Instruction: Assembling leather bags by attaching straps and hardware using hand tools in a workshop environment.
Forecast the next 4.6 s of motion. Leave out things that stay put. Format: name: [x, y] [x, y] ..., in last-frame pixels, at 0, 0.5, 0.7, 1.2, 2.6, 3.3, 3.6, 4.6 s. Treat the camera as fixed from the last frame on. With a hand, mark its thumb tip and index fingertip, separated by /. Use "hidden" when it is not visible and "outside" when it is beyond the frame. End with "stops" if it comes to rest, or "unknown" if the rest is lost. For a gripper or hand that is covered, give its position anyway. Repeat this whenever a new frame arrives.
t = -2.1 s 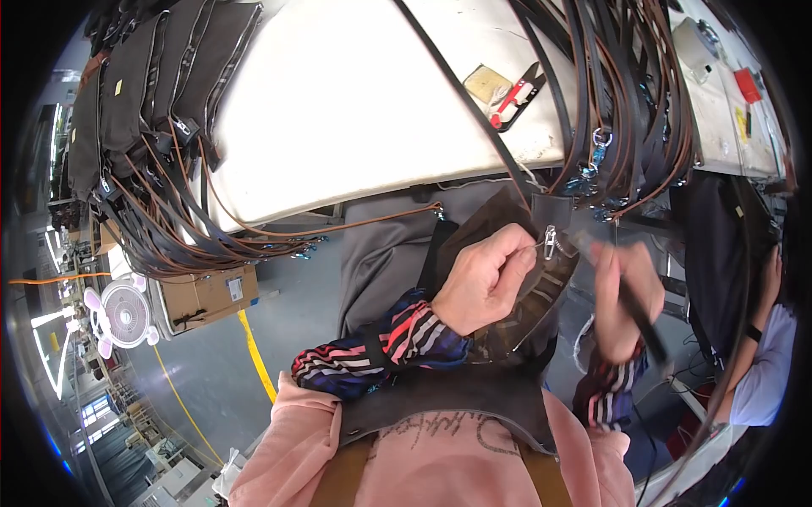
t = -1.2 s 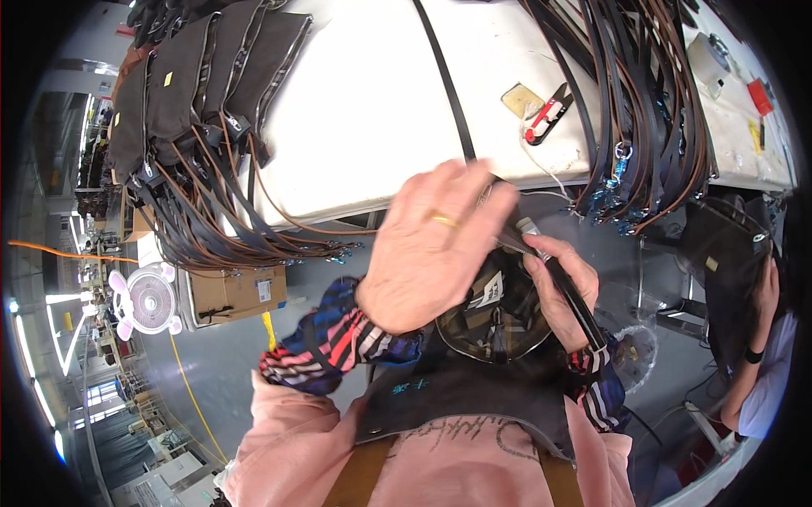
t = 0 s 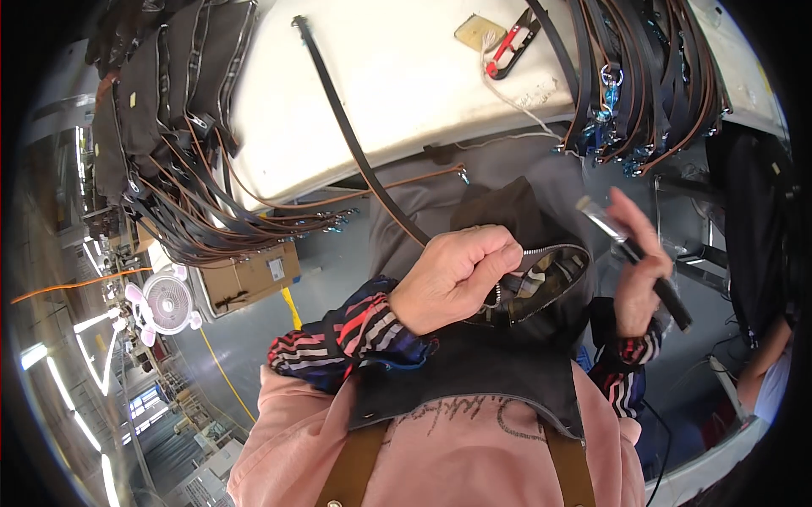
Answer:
dark brown zippered bag with leather strap: [520, 260] [509, 254] [499, 257] [507, 259] [505, 256] [506, 259] [504, 258] [510, 244]
black-handled brush: [637, 260] [606, 332] [614, 295] [586, 340] [595, 319] [583, 347] [666, 282] hidden
left hand: [516, 257]/[506, 270] [514, 269]/[500, 284] [523, 283]/[508, 296] [517, 283]/[498, 297] [514, 282]/[500, 295] [511, 284]/[501, 295] [509, 283]/[500, 298] [501, 266]/[494, 277]
right hand: [645, 238]/[616, 200] [560, 277]/[564, 295] [575, 245]/[571, 263] [552, 290]/[550, 307] [555, 278]/[554, 291] [550, 281]/[549, 298] [643, 230]/[631, 243] unknown

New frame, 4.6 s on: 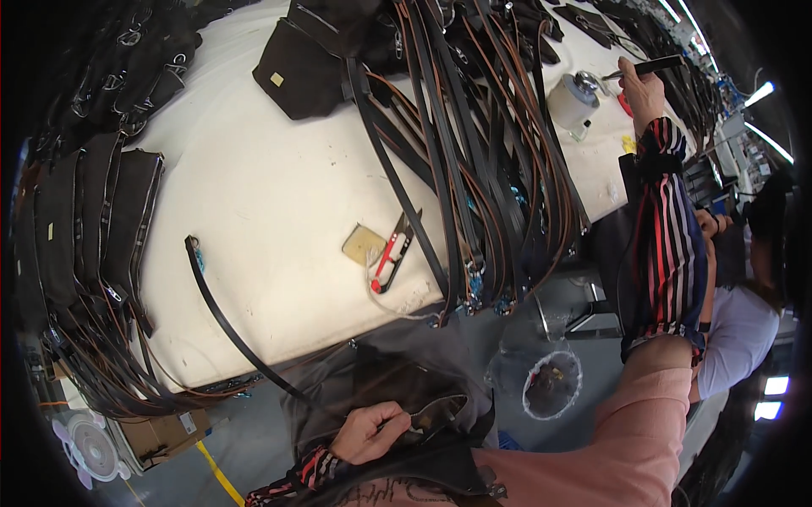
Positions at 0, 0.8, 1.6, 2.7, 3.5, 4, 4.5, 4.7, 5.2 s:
dark brown zippered bag with leather strap: [409, 399] [404, 406] [405, 417] [406, 412] [403, 407] [403, 410] [402, 409] [398, 408] [393, 414]
black-handled brush: [641, 68] hidden [498, 421] [494, 416] [499, 405] [481, 429] [482, 454] [515, 412] [467, 419]
left hand: [407, 419]/[403, 427] [419, 431]/[416, 437] [421, 440]/[416, 446] [420, 434]/[416, 439] [428, 433]/[419, 433] [417, 436]/[410, 440] [418, 437]/[409, 442] [412, 431]/[404, 437] [390, 458]/[371, 443]
right hand: [618, 56]/[619, 75] [596, 224]/[587, 225] [454, 415]/[463, 424] [451, 411]/[465, 423] [453, 405]/[468, 417] [434, 423]/[447, 431] [439, 426]/[449, 432] [471, 395]/[474, 394] [427, 398]/[426, 378]

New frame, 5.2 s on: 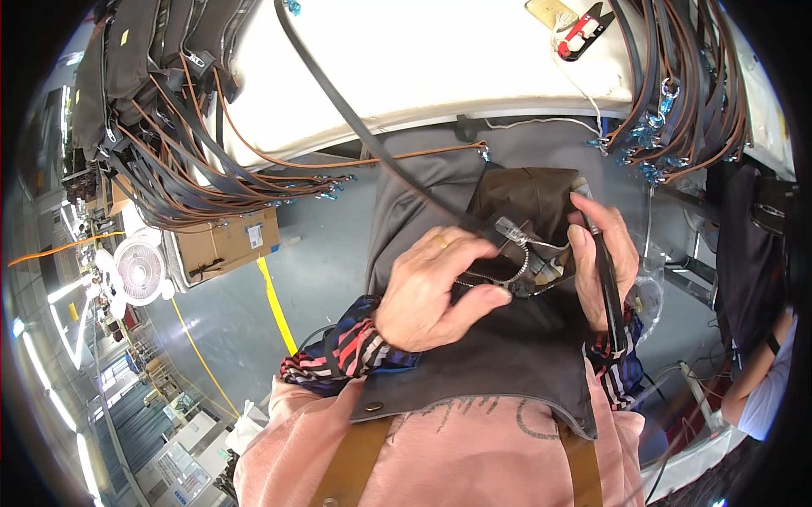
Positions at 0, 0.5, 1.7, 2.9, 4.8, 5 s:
dark brown zippered bag with leather strap: [527, 231] [577, 243] [598, 245] [555, 233] [548, 230] [537, 222]
black-handled brush: [605, 273] [644, 265] [683, 296] [636, 332] [640, 300] [610, 329]
left hand: [501, 290]/[486, 262] [585, 218]/[583, 218] [599, 268]/[583, 265] [568, 274]/[566, 274] [544, 255]/[540, 254] [539, 253]/[535, 254]
right hand: [569, 227]/[578, 199] [609, 240]/[632, 197] [684, 296]/[672, 237] [619, 276]/[619, 283] [614, 255]/[616, 267] [609, 268]/[610, 277]

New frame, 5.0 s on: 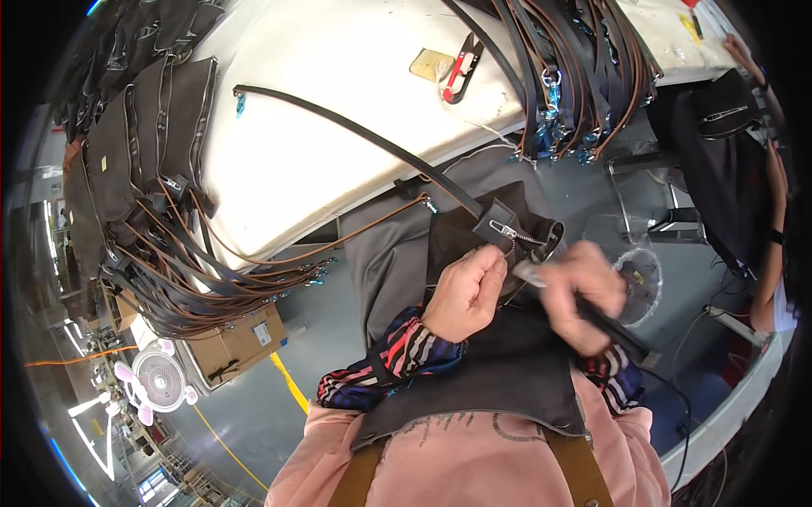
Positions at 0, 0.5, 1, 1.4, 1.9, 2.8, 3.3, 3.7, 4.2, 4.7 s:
black-handled brush: [585, 308] [593, 244] [616, 277] [581, 306] [610, 250] [597, 278] [578, 295] [578, 285] [577, 297] [609, 258]
left hand: [502, 267]/[499, 269] [521, 276]/[511, 247] [496, 272]/[502, 254] [495, 273]/[501, 256] [490, 272]/[500, 257] [506, 295]/[511, 283] [518, 285]/[511, 269] [511, 281]/[512, 259] [521, 285]/[520, 260] [528, 276]/[550, 268]
right hand: [564, 256]/[567, 263] [562, 219]/[546, 185] [597, 273]/[568, 242] [553, 256]/[550, 259] [564, 225]/[567, 232] [555, 246]/[556, 217] [535, 270]/[544, 258] [539, 267]/[543, 255] [550, 266]/[548, 264] [569, 252]/[580, 230]

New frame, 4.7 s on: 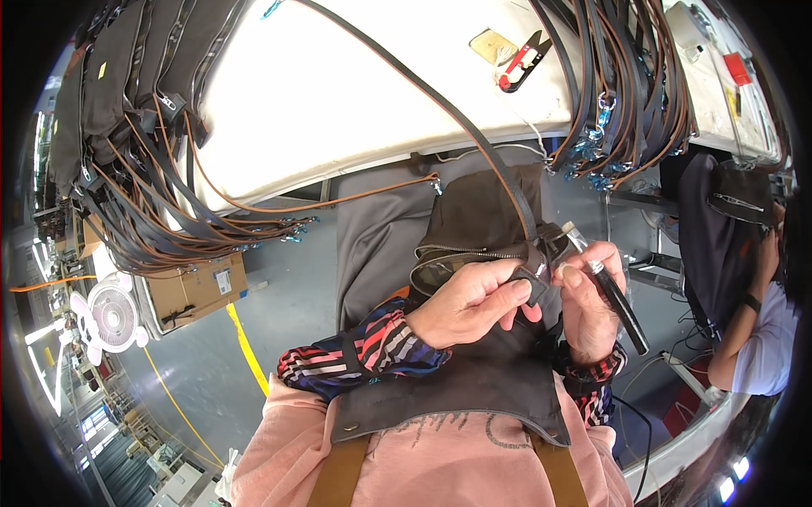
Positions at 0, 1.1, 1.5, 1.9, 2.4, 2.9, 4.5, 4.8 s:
dark brown zippered bag with leather strap: [485, 243] [486, 221] [475, 237] [485, 249] [485, 250] [486, 246] [450, 214] [423, 184]
black-handled brush: [608, 286] [732, 171] [579, 270] [566, 257] [569, 256] [548, 263] [530, 225] [551, 196]
left hand: [528, 287]/[547, 283] [519, 268]/[539, 259] [513, 293]/[530, 284] [480, 258]/[471, 200] [472, 244]/[475, 228] [463, 239]/[481, 209] [470, 240]/[450, 251] [434, 157]/[437, 158]
right hand: [571, 272]/[584, 253] [727, 141]/[726, 131] [553, 256]/[552, 228] [519, 227]/[524, 220] [524, 230]/[525, 207] [499, 243]/[511, 213] [491, 217]/[470, 183] [490, 199]/[469, 137]

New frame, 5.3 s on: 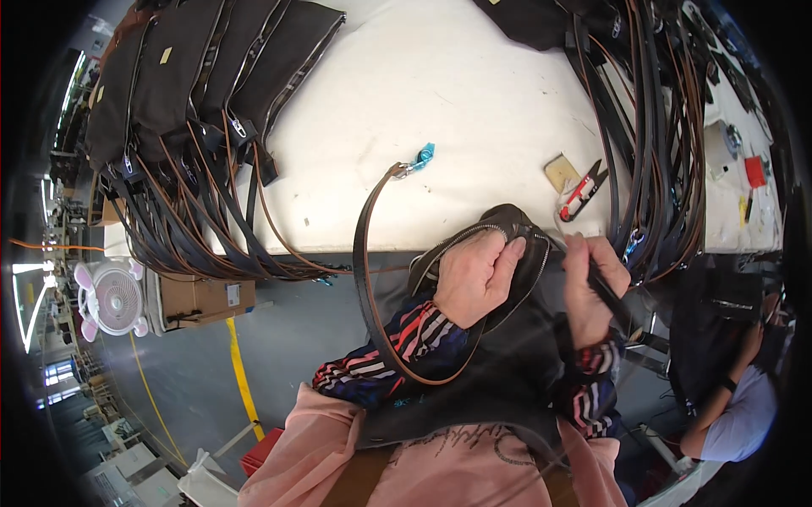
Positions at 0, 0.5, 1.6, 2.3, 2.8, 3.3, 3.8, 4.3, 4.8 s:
dark brown zippered bag with leather strap: [497, 260] [485, 252] [482, 254] [494, 261] [480, 262] [477, 269] [491, 257] [478, 256] [488, 254]
black-handled brush: [596, 281] [570, 294] [573, 292] [703, 293] [771, 156] [747, 126] [624, 294] [571, 298] [592, 288]
left hand: [519, 243]/[497, 259] [511, 244]/[493, 259] [511, 248]/[490, 261] [515, 251]/[489, 271] [490, 247]/[492, 247] [481, 260]/[486, 251] [510, 250]/[493, 260] [510, 250]/[499, 257] [516, 254]/[497, 268]
right hand: [572, 242]/[571, 248] [547, 245]/[550, 250] [546, 240]/[545, 258] [695, 240]/[696, 238] [760, 132]/[756, 149] [736, 113]/[733, 126] [594, 251]/[597, 261] [535, 245]/[549, 259] [562, 243]/[570, 252]

